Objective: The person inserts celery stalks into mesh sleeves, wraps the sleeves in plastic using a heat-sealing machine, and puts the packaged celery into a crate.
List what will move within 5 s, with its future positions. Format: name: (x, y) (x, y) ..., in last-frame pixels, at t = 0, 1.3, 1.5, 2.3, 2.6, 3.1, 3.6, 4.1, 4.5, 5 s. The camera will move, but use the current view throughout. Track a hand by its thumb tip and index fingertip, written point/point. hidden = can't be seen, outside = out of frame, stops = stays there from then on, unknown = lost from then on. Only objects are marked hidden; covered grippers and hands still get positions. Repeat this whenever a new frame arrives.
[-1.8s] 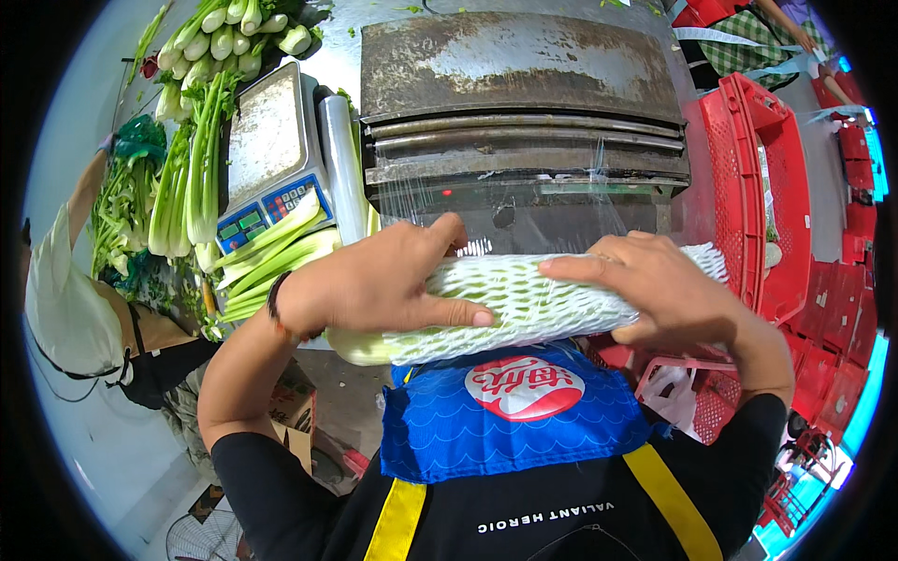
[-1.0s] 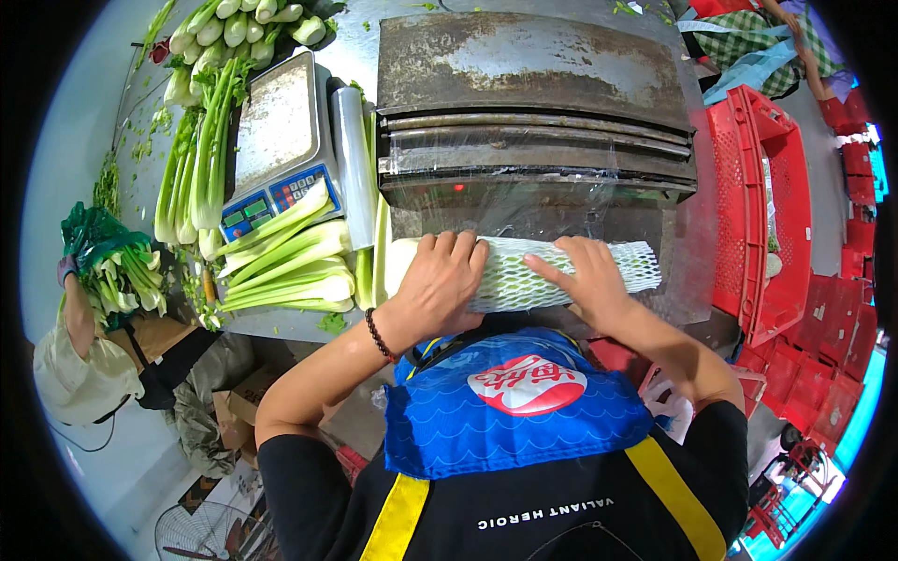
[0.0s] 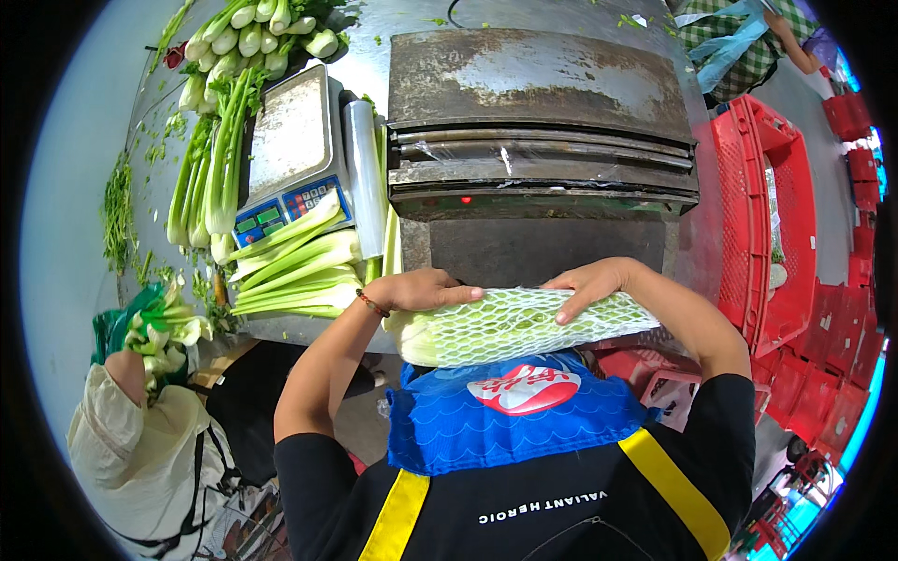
celery bunch in white mesh sleeve: (516, 323) (757, 222) (719, 191) (704, 228) stops
white foam mesh sleeve: hidden hidden hidden hidden (653, 398) (708, 395) (252, 348) (247, 324) (267, 271) (250, 296)
left hand: (478, 295)/(457, 302) (675, 360)/(704, 322) (635, 328)/(647, 313) (268, 207)/(252, 185) (306, 278)/(304, 249) (417, 358)/(415, 340) (261, 379)/(257, 377) (233, 350)/(235, 349) (225, 305)/(238, 296) (205, 317)/(215, 306)
right hand: (557, 325)/(534, 306) (749, 244)/(730, 228) (719, 214)/(732, 195) (714, 445)/(718, 445) (626, 407)/(629, 411) (740, 402)/(737, 405) (261, 411)/(257, 383) (261, 313)/(259, 309) (302, 183)/(294, 188) (287, 221)/(295, 223)

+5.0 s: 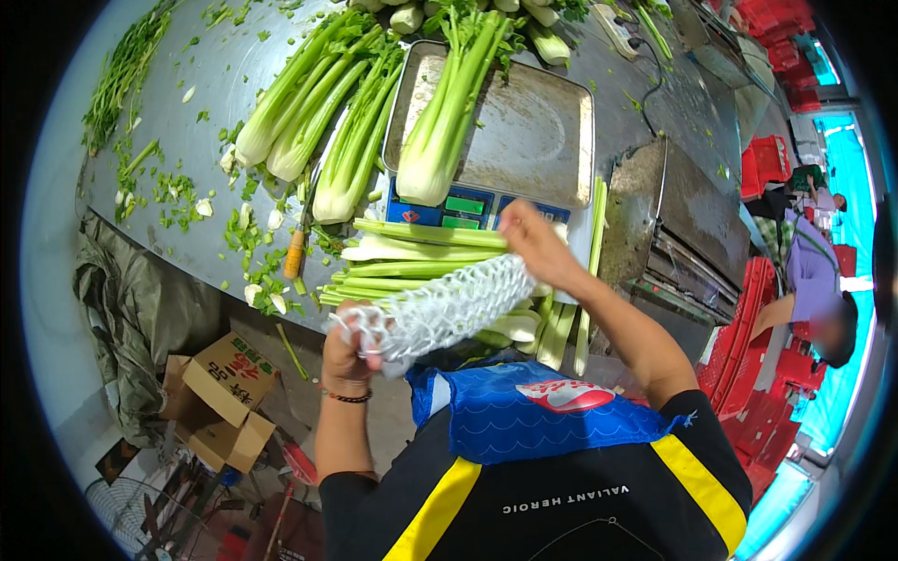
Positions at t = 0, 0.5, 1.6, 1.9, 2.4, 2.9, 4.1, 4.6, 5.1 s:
leafy celery bunch: (449, 109) (449, 109) (687, 379) (712, 369) (753, 394) (751, 395) (685, 322) (674, 338) (701, 323)
white foam mesh sleeve: (438, 309) (367, 293) (604, 351) (658, 339) (717, 355) (727, 375) (671, 310) (660, 324) (694, 320)
left hand: (345, 320)/(372, 308) (331, 276)/(358, 241) (614, 389)/(614, 332) (627, 363)/(632, 325) (637, 401)/(653, 392) (657, 451)/(667, 426) (682, 328)/(684, 269) (675, 336)/(680, 294) (723, 336)/(719, 303)
right hand: (503, 230)/(503, 235) (430, 98)/(457, 93) (646, 398)/(641, 346) (707, 345)/(696, 324) (736, 369)/(737, 347) (736, 370)/(733, 338) (694, 346)/(675, 316) (735, 329)/(741, 310) (752, 336)/(782, 306)

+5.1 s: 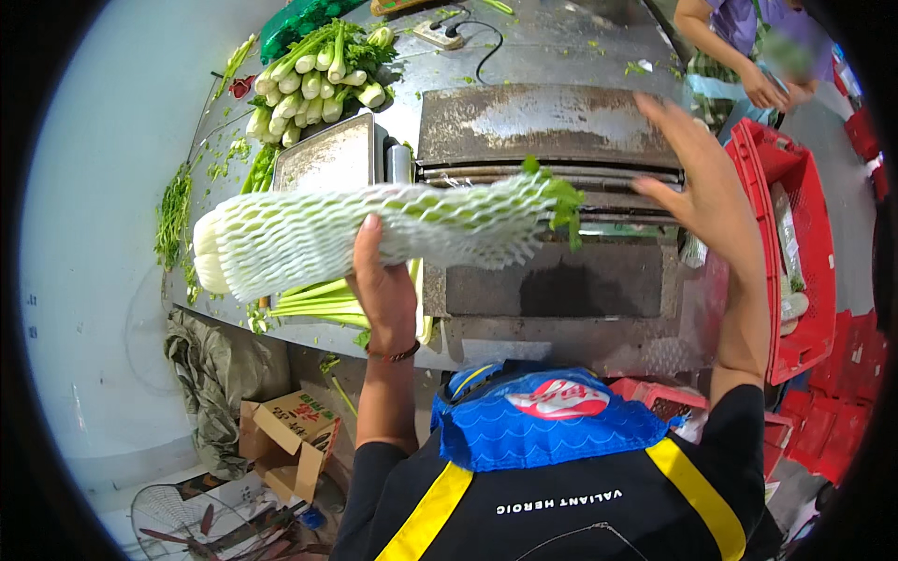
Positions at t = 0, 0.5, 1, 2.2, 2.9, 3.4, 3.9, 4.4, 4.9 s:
leafy celery bunch: (386, 227) (491, 83) (506, 135) (508, 134) (501, 135) (507, 172) (519, 210) (521, 249) (521, 266)
white foam mesh sleeve: (379, 229) (485, 83) (501, 135) (508, 134) (501, 135) (507, 172) (522, 211) (524, 250) (521, 266)
clear plastic wrap film: hidden (527, 185) (537, 185) (518, 143) (507, 166) (512, 193) (521, 170) (527, 188) (515, 205)
left hand: (367, 224)/(371, 196) (394, 96)/(421, 99) (449, 191)/(459, 184) (452, 123)/(464, 117) (482, 159)/(474, 113) (486, 186)/(475, 170) (480, 260)/(494, 190) (480, 294)/(495, 234) (481, 286)/(484, 255)
right hand: (640, 204)/(623, 116) (577, 103)/(534, 60) (576, 147)/(540, 109) (572, 112)/(571, 107) (546, 168)/(517, 119) (551, 197)/(539, 159) (580, 256)/(574, 250) (595, 299)/(564, 242) (572, 285)/(534, 243)

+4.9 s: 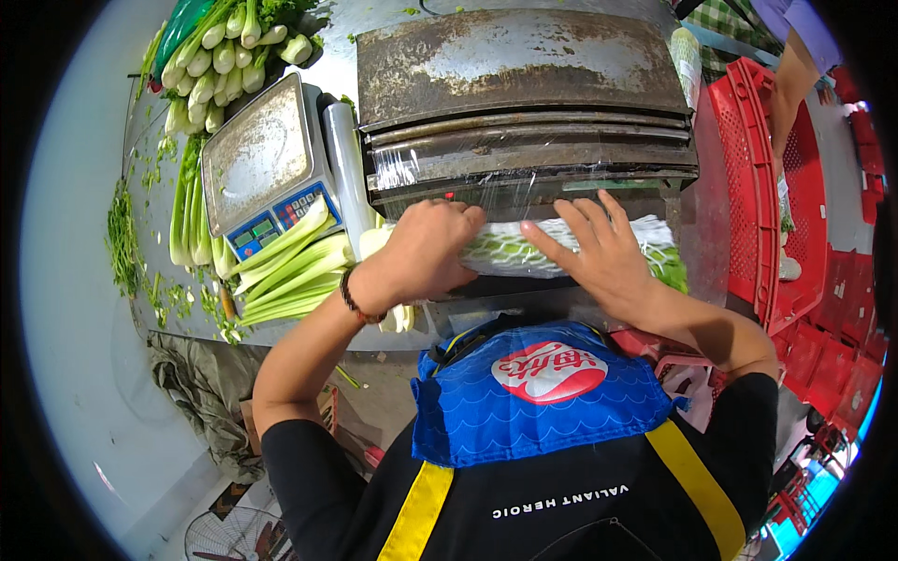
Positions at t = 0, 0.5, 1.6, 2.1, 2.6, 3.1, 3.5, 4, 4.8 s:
leafy celery bunch: (516, 250) (518, 243) (576, 327) (746, 229) (712, 175) (717, 202) stops
white foam mesh sleeve: (516, 250) (518, 243) (581, 329) (744, 240) (712, 180) (717, 204) stops
leafy celery bunch: hidden hidden hidden (211, 248) (211, 248) (229, 217) (173, 235) (207, 288) (424, 424)
white foam mesh sleeve: hidden hidden hidden hidden hidden hidden hidden (669, 404) (732, 408)
clear plastic wrap film: (505, 180) (516, 178) (517, 158) (517, 158) hidden hidden hidden hidden hidden
left hand: (466, 270)/(465, 233) (454, 269)/(472, 209) (540, 346)/(549, 269) (663, 316)/(692, 298) (283, 301)/(265, 286) (252, 250)/(226, 235) (179, 263)/(199, 251) (235, 325)/(260, 267) (457, 491)/(462, 371)
right hand: (573, 257)/(529, 220) (574, 274)/(536, 231) (639, 363)/(598, 331) (727, 264)/(732, 235) (721, 181)/(736, 174) (713, 397)/(723, 393) (658, 462)/(664, 460) (646, 393)/(652, 396) (732, 412)/(738, 399)

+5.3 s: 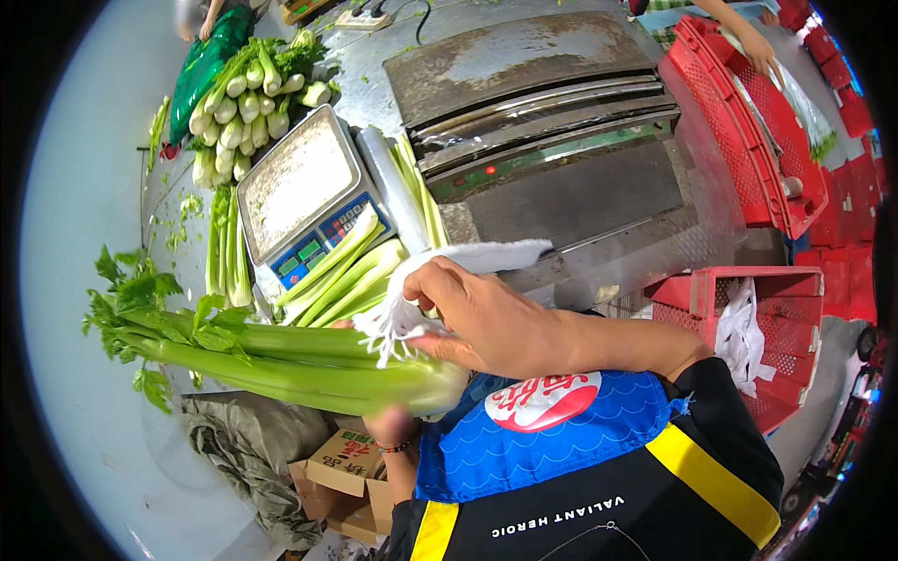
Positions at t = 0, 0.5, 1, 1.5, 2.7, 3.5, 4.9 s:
leafy celery bunch: (288, 362) (270, 347) (282, 360) (270, 427) (433, 200) (341, 212) (271, 210)
white foam mesh sleeve: (442, 278) (364, 274) (356, 319) (338, 322) (352, 256) (339, 210) (267, 212)
left hand: (409, 403)/(359, 332) (332, 378)/(330, 328) (278, 388)/(271, 340) (352, 349)/(337, 327) (466, 304)/(431, 255) (408, 235)/(386, 185) (366, 272)/(311, 255)
right hand: (426, 339)/(413, 305) (343, 322)/(338, 307) (365, 290)/(364, 288) (308, 383)/(275, 323) (453, 263)/(441, 254) (463, 175)/(439, 173) (338, 212)/(313, 186)

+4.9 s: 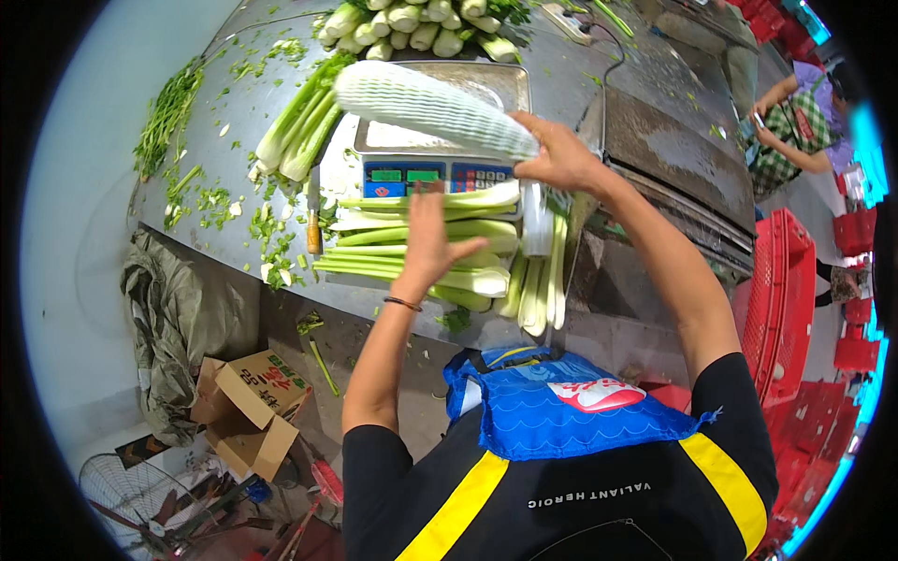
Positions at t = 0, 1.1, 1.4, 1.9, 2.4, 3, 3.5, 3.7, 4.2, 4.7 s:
leafy celery bunch: (449, 115) (441, 104) (446, 113) (583, 86) (676, 146) (668, 155) (673, 158) (673, 158) (673, 158) (665, 160)
white foam mesh sleeve: (446, 114) (440, 104) (445, 113) (580, 86) (673, 146) (663, 155) stops
clear plastic wrap film: hidden hidden hidden hidden (673, 217) (669, 215) (675, 218) (674, 208) (661, 161) (664, 183)
left hand: (475, 236)/(436, 183) (489, 280)/(488, 262) (489, 277)/(487, 258) (475, 229)/(475, 203) (614, 197)/(628, 190) (612, 180)/(619, 179) (615, 191)/(626, 185) (614, 182)/(627, 175) (621, 104)/(623, 100) (629, 166)/(638, 122)
right hand: (517, 171)/(503, 129) (467, 136)/(459, 73) (476, 147)/(458, 92) (612, 119)/(588, 61) (687, 173)/(683, 130) (683, 185)/(678, 154) (714, 242)/(725, 232) (711, 234)/(713, 225) (700, 152)/(697, 149) (695, 199)/(694, 158)

